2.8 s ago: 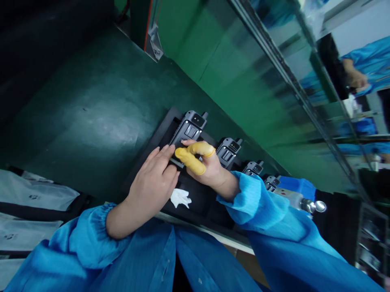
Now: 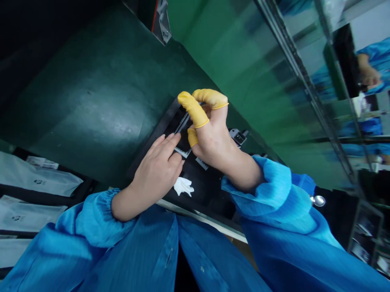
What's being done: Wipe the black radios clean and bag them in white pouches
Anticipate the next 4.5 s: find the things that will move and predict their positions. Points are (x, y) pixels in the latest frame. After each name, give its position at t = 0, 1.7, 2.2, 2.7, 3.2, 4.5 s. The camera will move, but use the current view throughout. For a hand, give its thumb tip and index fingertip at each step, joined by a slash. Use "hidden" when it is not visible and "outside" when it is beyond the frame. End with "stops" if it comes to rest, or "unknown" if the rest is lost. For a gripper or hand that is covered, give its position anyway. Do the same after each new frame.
white cleaning wipe: (183, 187) (183, 187) (183, 187) (178, 181) (210, 105) (207, 138)

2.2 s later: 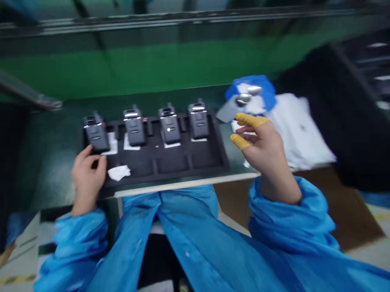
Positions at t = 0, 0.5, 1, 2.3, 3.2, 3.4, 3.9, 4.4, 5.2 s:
white cleaning wipe: (119, 172) (118, 173) (96, 120) (114, 136) (130, 117) (136, 116) (127, 113) (207, 77) (226, 87)
left hand: (101, 159)/(101, 159) (97, 159)/(99, 158) (101, 160)/(106, 157) (102, 160)/(108, 158) (143, 155)/(144, 147) (142, 155)/(145, 148) (142, 154)/(145, 148) (143, 155)/(145, 148) (145, 157)/(145, 150)
right hand: (230, 135)/(231, 115) (122, 174)/(123, 176) (98, 120)/(103, 125) (121, 136)/(123, 142) (133, 116)/(137, 125) (141, 116)/(142, 124) (132, 112)/(133, 121) (206, 82)/(209, 83) (229, 95)/(224, 92)

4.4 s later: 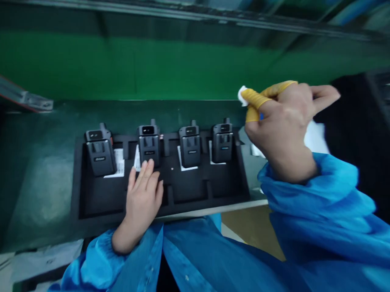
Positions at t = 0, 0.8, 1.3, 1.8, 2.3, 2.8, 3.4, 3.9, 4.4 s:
white cleaning wipe: (243, 96) (264, 112) (142, 130) (143, 129) (165, 128) (149, 155) (161, 155) (223, 133) (200, 127)
right hand: (244, 102)/(242, 103) (269, 123)/(259, 116) (146, 133)/(146, 135) (152, 130)/(148, 131) (172, 132)/(168, 136) (158, 158)/(158, 159) (168, 156)/(165, 157) (235, 143)/(224, 140) (212, 131)/(201, 134)

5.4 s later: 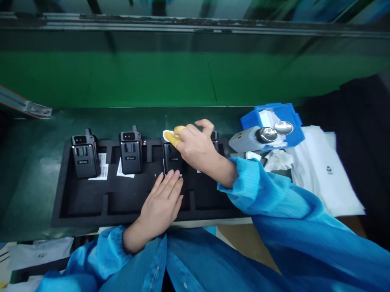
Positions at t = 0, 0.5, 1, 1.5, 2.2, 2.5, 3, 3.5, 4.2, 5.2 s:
white cleaning wipe: (167, 135) (183, 137) (176, 131) (192, 134) (179, 160) (176, 159) (194, 163) (239, 136) (214, 135) (231, 140)
left hand: (180, 193)/(183, 179) (180, 193)/(184, 179) (179, 194)/(184, 180) (180, 193)/(183, 180) (180, 194)/(184, 180) (180, 194)/(184, 180) (179, 193)/(183, 181) (197, 197)/(200, 186) (211, 191)/(216, 177) (212, 191)/(216, 179)
right hand: (177, 137)/(173, 139) (192, 143)/(189, 149) (185, 134)/(180, 140) (199, 138)/(193, 143) (189, 164)/(185, 169) (185, 163)/(181, 168) (202, 166)/(195, 170) (245, 144)/(230, 140) (221, 138)/(212, 145) (239, 146)/(227, 149)

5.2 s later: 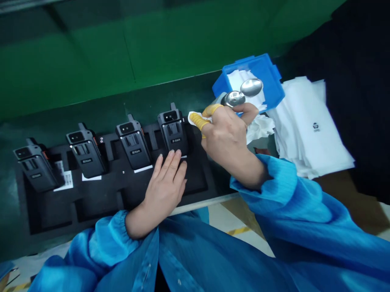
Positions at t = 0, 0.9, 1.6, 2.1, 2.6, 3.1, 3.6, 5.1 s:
white cleaning wipe: (193, 118) (171, 141) (223, 146) (225, 155) stops
folded white cleaning wipe: (231, 133) (231, 133) (231, 133) (227, 129) (234, 95) (165, 120) (192, 120) (137, 126)
left hand: (183, 177)/(186, 164) (181, 177)/(187, 163) (186, 192)/(186, 180) (182, 204)/(175, 201) (185, 191)/(186, 179) (182, 183)/(182, 164) (183, 183)/(183, 164) (150, 188)/(150, 167)
right hand: (203, 122)/(195, 128) (180, 144)/(179, 152) (231, 157)/(223, 157) (239, 143)/(228, 141) (252, 110)/(237, 106) (177, 123)/(173, 127) (199, 129)/(193, 136) (143, 128)/(143, 134)

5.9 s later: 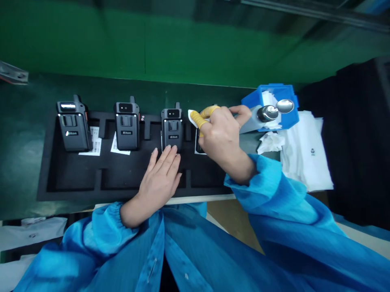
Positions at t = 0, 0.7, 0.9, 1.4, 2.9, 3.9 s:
folded white cleaning wipe: (192, 117) (188, 130) (166, 112) (130, 107) (141, 119) (317, 115)
left hand: (178, 172)/(181, 156) (177, 174)/(179, 158) (163, 173)/(166, 157) (138, 165)/(137, 148) (136, 168)/(135, 149) (124, 162)/(124, 148)
right hand: (201, 122)/(193, 126) (197, 135)/(192, 142) (175, 118)/(170, 123) (137, 113)/(140, 121) (148, 124)/(147, 129) (310, 113)/(313, 125)

